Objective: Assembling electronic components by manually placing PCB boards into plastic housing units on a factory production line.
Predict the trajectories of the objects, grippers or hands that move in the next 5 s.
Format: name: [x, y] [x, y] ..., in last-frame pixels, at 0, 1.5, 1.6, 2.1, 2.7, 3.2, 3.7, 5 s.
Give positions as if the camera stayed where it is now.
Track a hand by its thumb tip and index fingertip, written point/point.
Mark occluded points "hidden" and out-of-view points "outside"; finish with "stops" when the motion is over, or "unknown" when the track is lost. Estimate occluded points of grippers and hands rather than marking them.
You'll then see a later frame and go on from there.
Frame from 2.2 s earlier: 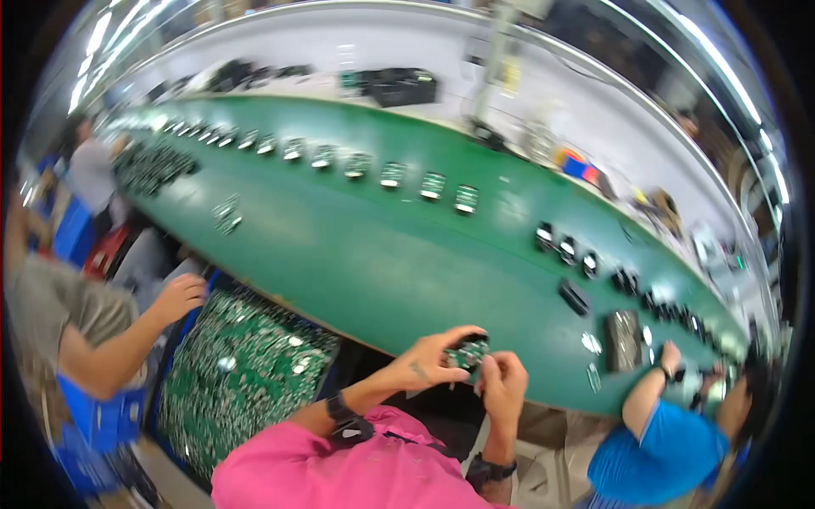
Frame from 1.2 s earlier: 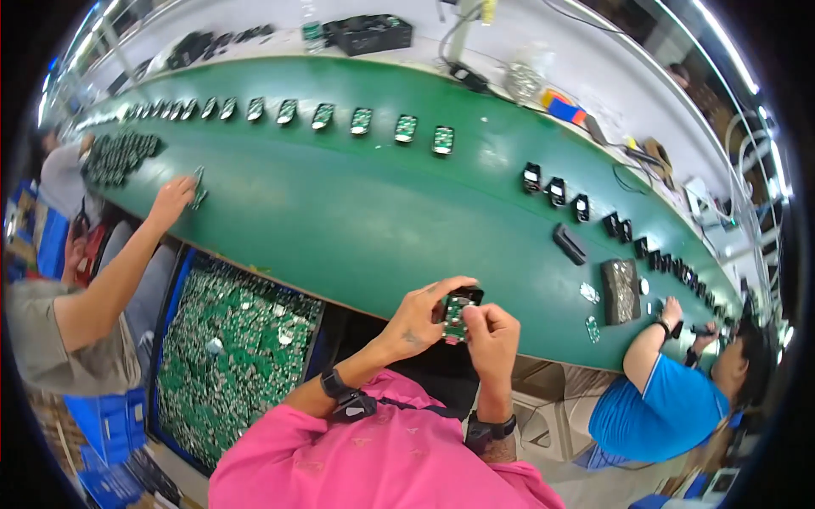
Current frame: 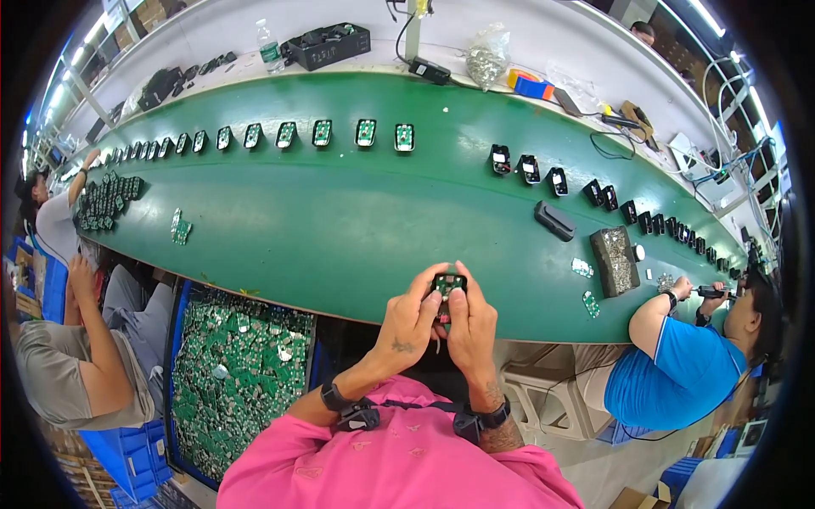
black plastic housing: [448, 293] [438, 139] stops
green circuit board: [448, 293] [438, 139] stops
black plastic housing: [500, 159] [506, 169] [515, 193] [524, 259] [511, 271] [505, 282] [498, 277] [491, 272]
green circuit board: [591, 303] [578, 316] [571, 310] [529, 294] [514, 294] [491, 290] stops
left hand: [438, 296]/[444, 271] [506, 193]/[500, 158] [511, 220]/[511, 178] [510, 295]/[524, 237] [498, 310]/[514, 247] [492, 304]/[507, 261] [484, 301]/[494, 259] [466, 300]/[487, 239]
right hand: [456, 290]/[458, 268] [577, 324]/[580, 325] [575, 319]/[575, 316] [537, 294]/[537, 286] [525, 296]/[526, 288] [507, 290]/[515, 283] [494, 298]/[487, 290] [489, 304]/[491, 303]

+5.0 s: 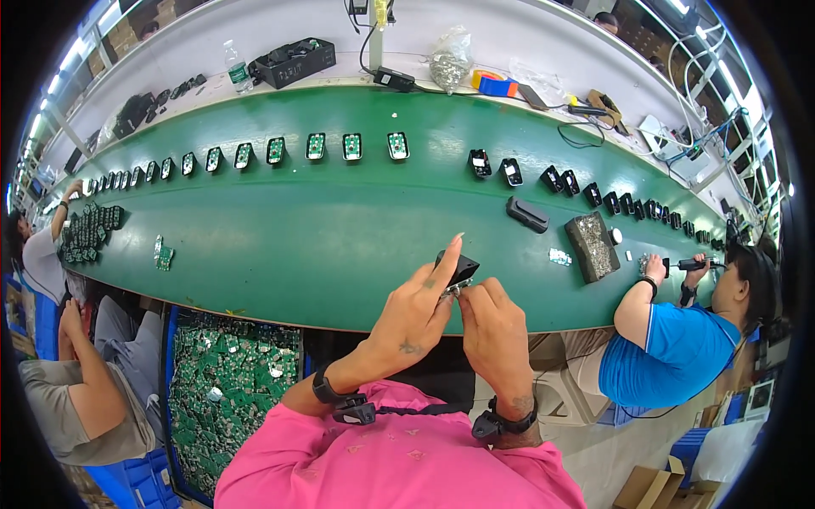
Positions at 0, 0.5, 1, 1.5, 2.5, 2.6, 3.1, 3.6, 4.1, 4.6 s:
black plastic housing: [458, 268] [455, 276] [452, 277] [446, 279] [456, 301] [461, 305] [461, 301] stops
green circuit board: [458, 289] [453, 295] [455, 296] [451, 293] [456, 315] [460, 312] [468, 309] [453, 311] [455, 305] [455, 302]
left hand: [442, 299]/[455, 237] [440, 305]/[455, 249] [442, 306]/[449, 247] [436, 307]/[442, 256] [456, 324]/[457, 285] [458, 319]/[465, 284] [445, 309]/[463, 277] [446, 317]/[458, 285] [447, 306]/[455, 281] [444, 297]/[452, 279]
right hand: [465, 300]/[467, 300] [461, 303]/[460, 302] [459, 303]/[458, 304] [452, 300]/[453, 303] [466, 304]/[466, 311] [459, 303]/[460, 316] [481, 307]/[484, 316] [463, 309]/[470, 317] [462, 301]/[472, 306] [460, 300]/[464, 281]

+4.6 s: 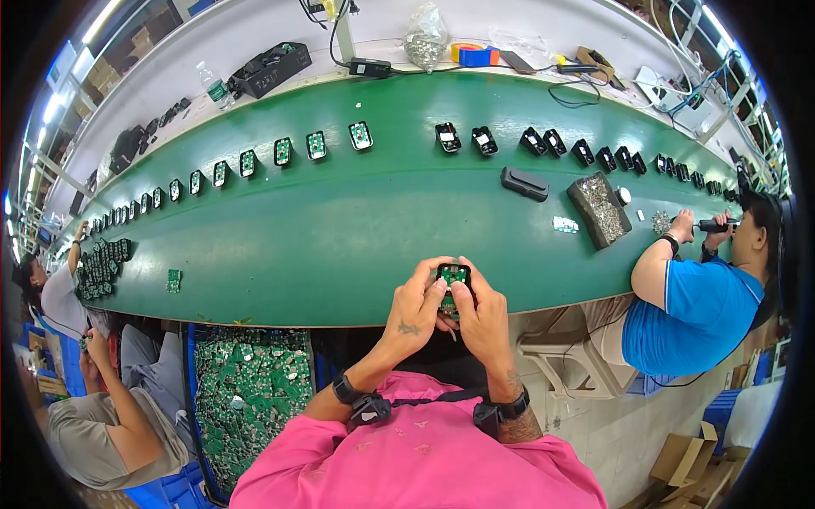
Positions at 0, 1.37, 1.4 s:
black plastic housing: [453, 286] [436, 185] [425, 170]
green circuit board: [453, 286] [434, 184] [423, 170]
left hand: [441, 282]/[448, 262] [434, 188]/[438, 177] [421, 171]/[424, 160]
right hand: [458, 284]/[461, 263] [486, 244]/[492, 229] [495, 246]/[501, 231]

